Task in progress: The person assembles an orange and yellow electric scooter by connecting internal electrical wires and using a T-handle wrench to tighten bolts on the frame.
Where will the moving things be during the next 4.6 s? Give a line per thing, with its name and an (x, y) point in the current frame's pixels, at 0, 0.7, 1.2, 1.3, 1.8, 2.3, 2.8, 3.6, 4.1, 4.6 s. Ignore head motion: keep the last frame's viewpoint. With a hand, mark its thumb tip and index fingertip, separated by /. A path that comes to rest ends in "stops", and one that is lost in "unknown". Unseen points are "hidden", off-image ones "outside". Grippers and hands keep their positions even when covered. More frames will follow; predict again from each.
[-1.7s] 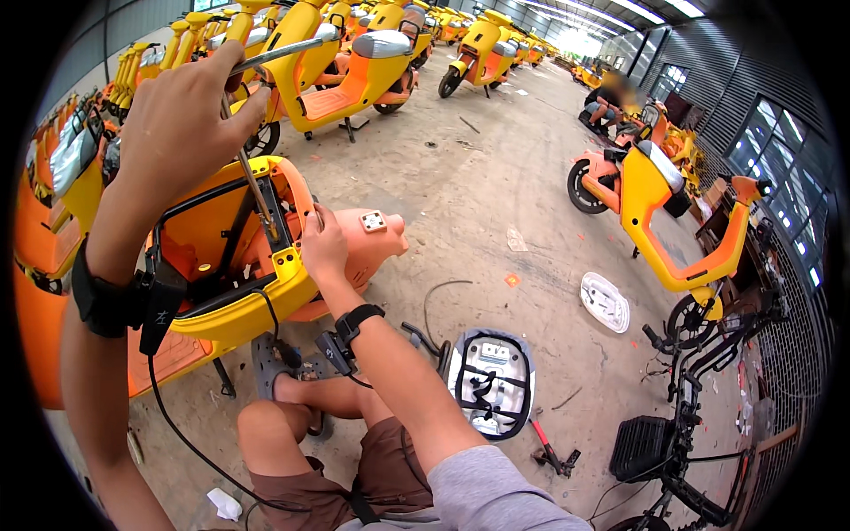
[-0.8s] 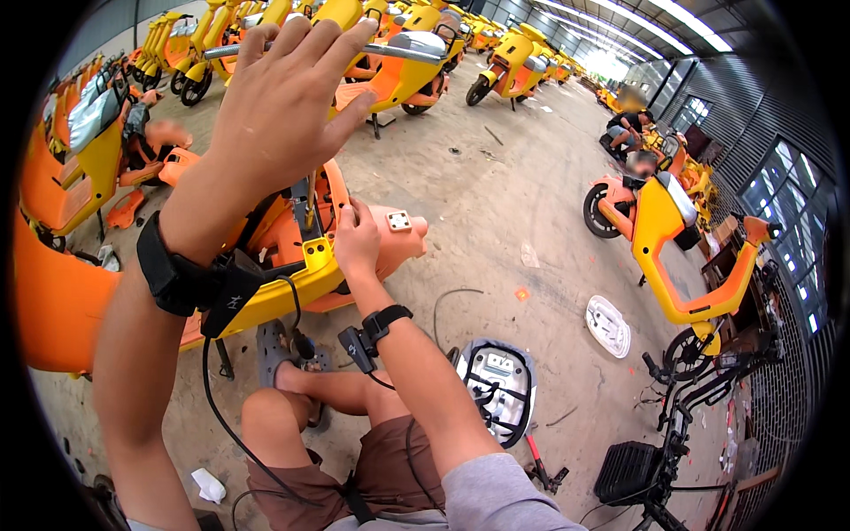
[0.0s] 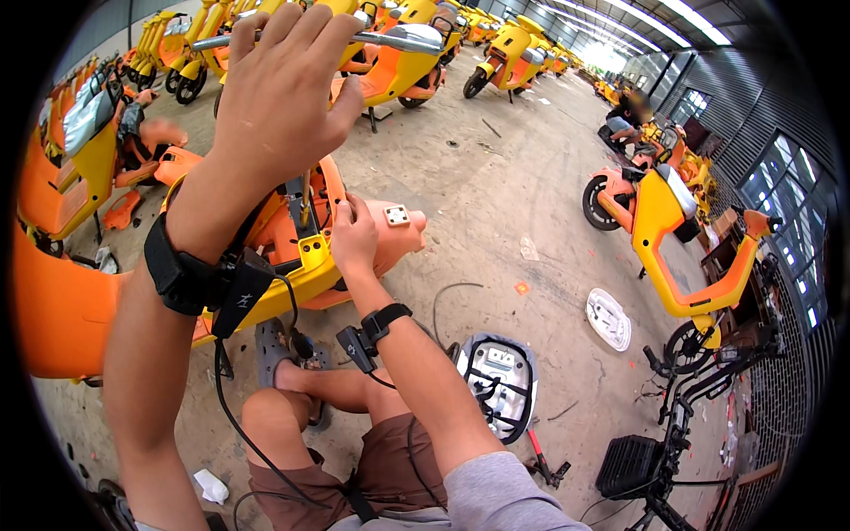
metal T-handle wrench: (297, 133) (295, 137) (286, 129) (287, 127) (304, 130) (296, 128) (278, 144) (298, 138) (305, 125) (335, 121)
left hand: (348, 75)/(359, 29) (383, 40)/(346, 58) (328, 60)/(332, 70) (335, 48)/(340, 51) (311, 65)/(369, 69) (314, 58)/outside (302, 83)/(290, 24) (373, 64)/outside (353, 52)/(283, 67) (372, 61)/(355, 60)
right hand: (346, 200)/(348, 194) (347, 200)/(348, 194) (349, 201)/(350, 194) (347, 199)/(348, 194) (344, 201)/(349, 192) (335, 104)/(317, 26) (258, 97)/(273, 79) (299, 50)/(316, 27) (315, 61)/(350, 43) (377, 60)/(383, 19)

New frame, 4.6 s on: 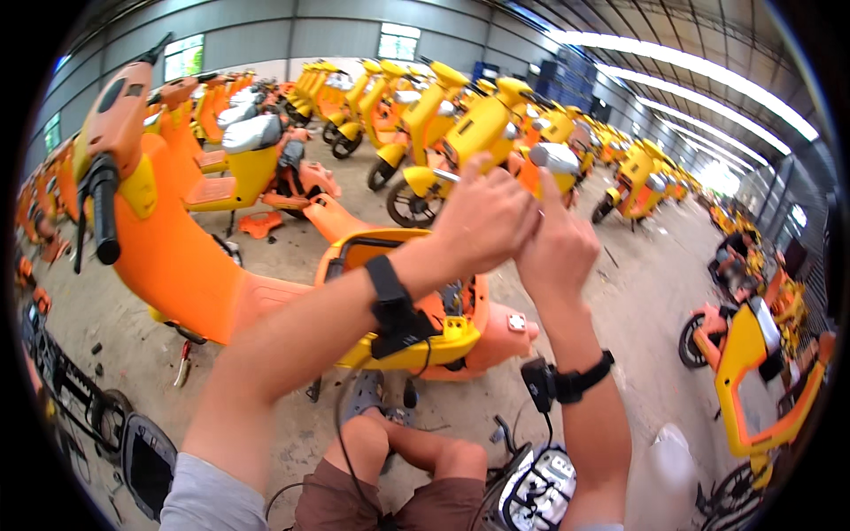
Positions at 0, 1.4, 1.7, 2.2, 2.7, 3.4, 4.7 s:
metal T-handle wrench: (502, 246) (498, 249) (485, 256) (487, 267) (466, 229) (472, 241) hidden
left hand: (532, 213)/(521, 207) (532, 231)/(542, 189) (514, 208)/(507, 197) (545, 259)/(533, 191) (472, 159)/(469, 154) (495, 201)/(487, 130) (543, 235)/(520, 177)
right hand: (535, 211)/(541, 182) (538, 207)/(497, 190) (518, 208)/(500, 212) (495, 198)/(508, 200) (491, 215)/(493, 179) (543, 192)/(517, 179) (494, 203)/(505, 195)

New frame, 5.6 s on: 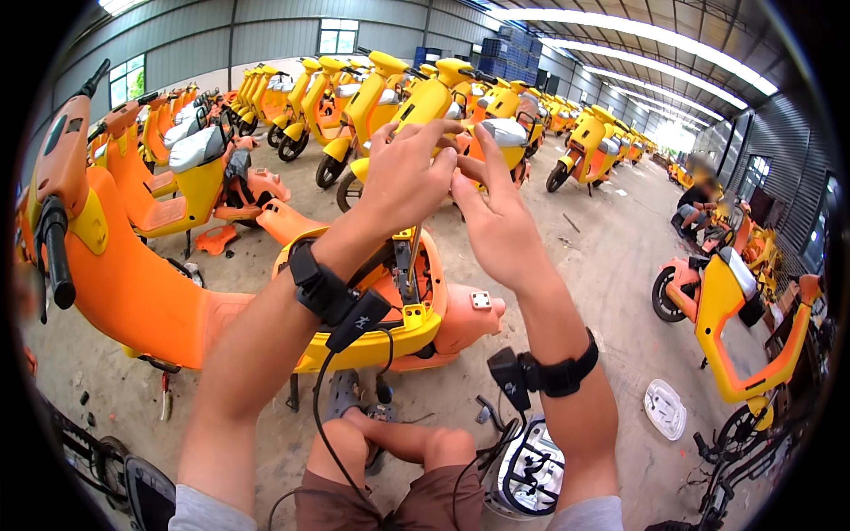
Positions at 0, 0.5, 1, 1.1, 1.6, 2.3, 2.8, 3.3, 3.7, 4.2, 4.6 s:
metal T-handle wrench: (418, 228) (433, 226) (451, 216) (440, 212) (432, 225) (422, 242) (430, 212) (408, 221) (420, 229) (418, 239) (432, 230)
left hand: (448, 154)/(457, 132) (475, 170)/(478, 118) (446, 173)/(441, 124) (418, 175)/(402, 122) (497, 263)/(533, 222) (424, 178)/(434, 162) (446, 169)/(453, 166) (436, 184)/(456, 110) (469, 194)/(462, 160) (438, 208)/(434, 184) (463, 181)/(462, 174)
right hand: (455, 179)/(467, 132) (457, 207)/(462, 153) (429, 173)/(435, 137) (425, 180)/(427, 152) (459, 171)/(467, 159) (438, 195)/(459, 165) (456, 200)/(490, 131) (476, 216)/(465, 161) (420, 241)/(422, 159) (434, 197)/(447, 174) (450, 200)/(475, 136)

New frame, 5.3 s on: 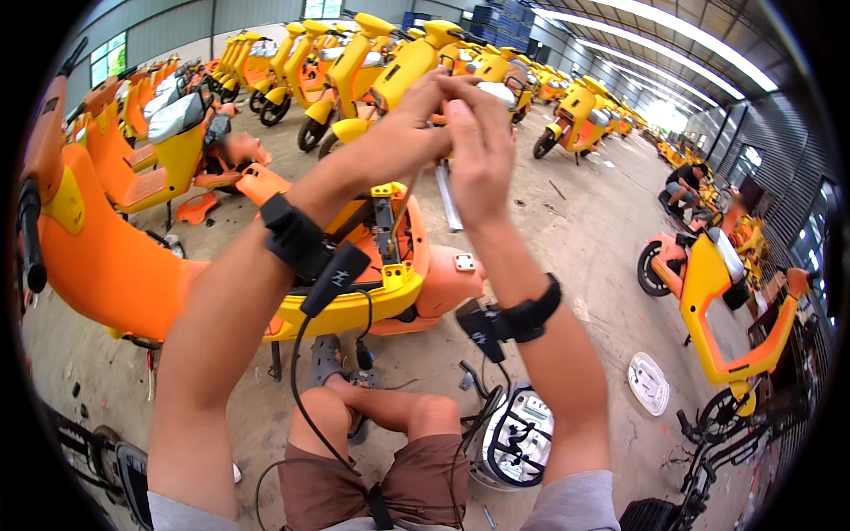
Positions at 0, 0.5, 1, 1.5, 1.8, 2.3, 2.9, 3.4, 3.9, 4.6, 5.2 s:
metal T-handle wrench: (417, 175) (395, 181) (417, 179) (404, 183) (397, 186) (383, 165) (390, 175) (427, 170) (406, 189) (406, 175) (435, 186)
left hand: (453, 128)/(472, 83) (415, 129)/(409, 60) (388, 155)/(396, 109) (501, 159)/(467, 130) (447, 99)/(410, 120) (347, 175)/(329, 120) (352, 284)/(342, 287) (356, 273)/(343, 282) (344, 280)/(330, 290) (347, 275)/(334, 285) (356, 282)/(340, 295)
right hand: (455, 106)/(445, 86) (410, 150)/(397, 125) (450, 117)/(437, 132) (441, 133)/(449, 121) (409, 152)/(411, 136) (381, 126)/(378, 105) (403, 114)/(364, 128) (428, 99)/(428, 108) (414, 73)/(411, 67) (394, 113)/(398, 113) (445, 97)/(431, 113)

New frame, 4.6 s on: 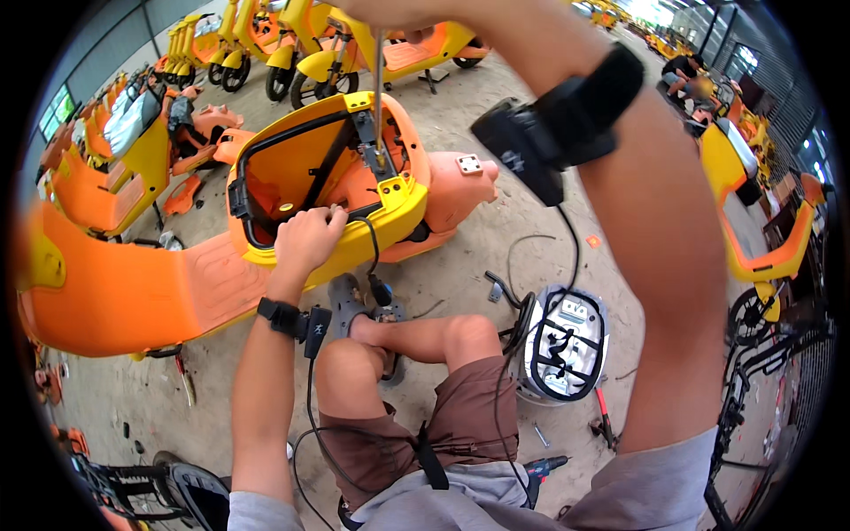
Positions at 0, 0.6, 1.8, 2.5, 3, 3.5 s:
metal T-handle wrench: (379, 69) (419, 73) (372, 70) (401, 65) (371, 75) hidden
left hand: (342, 208)/(332, 222) (354, 212)/(340, 232) (360, 215)/(346, 242) (362, 216)/(346, 241) (349, 213)/(334, 230) (340, 207)/(327, 225)
right hand: (346, 1)/(352, 4) outside outside outside (350, 0)/outside (326, 23)/(359, 46)

